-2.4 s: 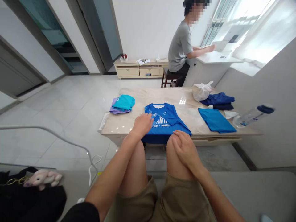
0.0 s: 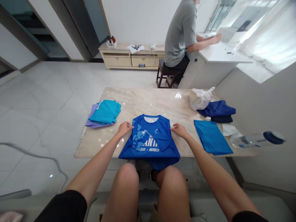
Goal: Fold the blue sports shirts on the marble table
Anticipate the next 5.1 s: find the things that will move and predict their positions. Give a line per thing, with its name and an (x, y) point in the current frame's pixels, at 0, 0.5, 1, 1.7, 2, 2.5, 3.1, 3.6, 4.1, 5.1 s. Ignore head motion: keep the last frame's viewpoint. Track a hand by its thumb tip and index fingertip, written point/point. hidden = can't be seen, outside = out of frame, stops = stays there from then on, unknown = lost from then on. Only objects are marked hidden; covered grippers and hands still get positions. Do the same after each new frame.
royal blue ANTA printed shirt: (151, 139) (149, 136) (151, 111) (151, 126) stops
left hand: (134, 127)/(131, 125) (138, 119)/(136, 118) (133, 96)/(128, 93) (134, 168)/(137, 168) (137, 195)/(140, 186) (132, 201)/(136, 193) (130, 201)/(133, 192) (130, 197)/(134, 190) stops
right hand: (171, 128)/(173, 127) (165, 120)/(167, 119) (169, 95)/(172, 91) (172, 158)/(168, 156) (165, 192)/(166, 176) (168, 193)/(170, 176) stops

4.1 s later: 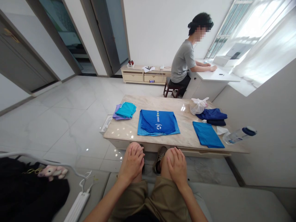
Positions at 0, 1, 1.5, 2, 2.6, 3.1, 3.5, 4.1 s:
left hand: (143, 157)/(145, 154) (143, 156)/(146, 154) (143, 156)/(145, 154) (143, 157)/(145, 154) (143, 156)/(145, 154) (143, 156)/(146, 154) (142, 155)/(144, 154) (159, 128)/(158, 129)
right hand: (169, 156)/(171, 148) (169, 156)/(171, 148) (169, 156)/(171, 148) (169, 156)/(171, 148) (169, 156)/(171, 148) (169, 156)/(171, 148) (171, 156)/(172, 149) (173, 124)/(178, 124)

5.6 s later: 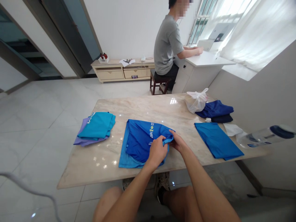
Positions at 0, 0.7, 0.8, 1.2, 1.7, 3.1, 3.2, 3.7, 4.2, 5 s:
royal blue ANTA printed shirt: (145, 143) (142, 147) (142, 147) (143, 146) (142, 148) (143, 146) (144, 146) (141, 147) (141, 137) (95, 126)
left hand: (165, 144)/(167, 140) (132, 154)/(134, 150) (124, 153)/(124, 148) (130, 145)/(127, 142) (137, 140)/(133, 144) (131, 150)/(133, 149) (132, 152)/(133, 152) (122, 141)/(125, 142) (64, 136)/(73, 137) (54, 145)/(59, 145)
right hand: (168, 130)/(169, 135) (142, 123)/(143, 128) (141, 125)/(141, 130) (158, 139)/(159, 145) (148, 143)/(154, 146) (156, 141)/(158, 140) (154, 141)/(158, 140) (146, 143)/(148, 144) (134, 131)/(137, 130) (100, 144)/(99, 141)

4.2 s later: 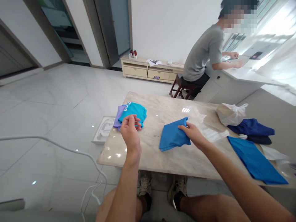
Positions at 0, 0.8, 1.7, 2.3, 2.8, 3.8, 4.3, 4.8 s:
royal blue ANTA printed shirt: (175, 135) (128, 114) stops
bright blue PEAK T-shirt: (255, 160) (255, 160) (252, 153) (244, 153) (186, 110) (184, 130) (181, 134) (170, 132)
left hand: (134, 114)/(135, 118) (117, 120)/(118, 122) (238, 154)/(228, 156) (212, 139)/(206, 143) (170, 122)/(167, 123) (188, 114)/(182, 118) (188, 124)/(181, 126) (154, 110)/(155, 112)
right hand: (177, 127)/(178, 127) (139, 132)/(136, 129) (250, 168)/(253, 167) (239, 151)/(236, 152) (227, 109)/(223, 110) (184, 133)/(184, 123) (182, 138)/(176, 129) (190, 134)/(187, 137)

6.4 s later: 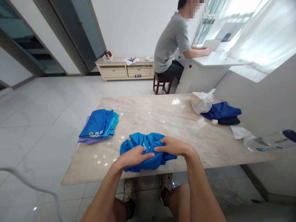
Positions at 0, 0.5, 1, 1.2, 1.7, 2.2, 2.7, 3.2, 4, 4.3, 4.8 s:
bright blue PEAK T-shirt: (147, 150) (151, 133) (153, 141) (159, 140) (144, 137) (140, 138) (142, 141) (137, 130) (157, 160) outside hidden
left hand: (156, 152)/(143, 156) (113, 119)/(112, 120) (115, 125)/(109, 123) (146, 130)/(136, 120) (135, 120)/(135, 121) (125, 126)/(111, 120) (141, 135)/(141, 134) (122, 127)/(117, 124) (145, 187)/(137, 184) outside unknown
right hand: (155, 150)/(166, 149) (186, 120)/(179, 115) (189, 125)/(184, 121) (171, 123)/(165, 118) (148, 146)/(152, 133) (157, 124)/(155, 120) (146, 134)/(143, 123) (171, 115)/(169, 115) (191, 134)/(186, 132) outside/(277, 159) unknown

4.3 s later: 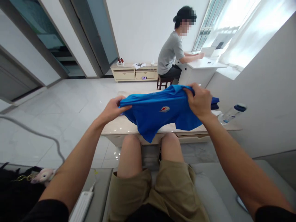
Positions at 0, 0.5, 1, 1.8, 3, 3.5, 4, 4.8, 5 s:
bright blue PEAK T-shirt: (160, 111) (148, 123) (161, 123) (157, 129) (154, 120) (153, 120) (153, 114) (156, 115) (156, 119)
left hand: (133, 108)/(128, 107) (119, 109)/(117, 107) (121, 127)/(113, 124) (111, 128)/(112, 126) (143, 118)/(141, 113) (144, 104)/(142, 101) (144, 117)/(143, 113) (133, 134)/(134, 134) (133, 138)/(135, 136)
right hand: (184, 89)/(185, 91) (204, 99)/(195, 97) (203, 100)/(203, 99) (205, 122)/(201, 117) (164, 116)/(167, 113) (161, 101)/(165, 99) (162, 112)/(163, 110) (182, 136)/(174, 131) (183, 138)/(178, 135)

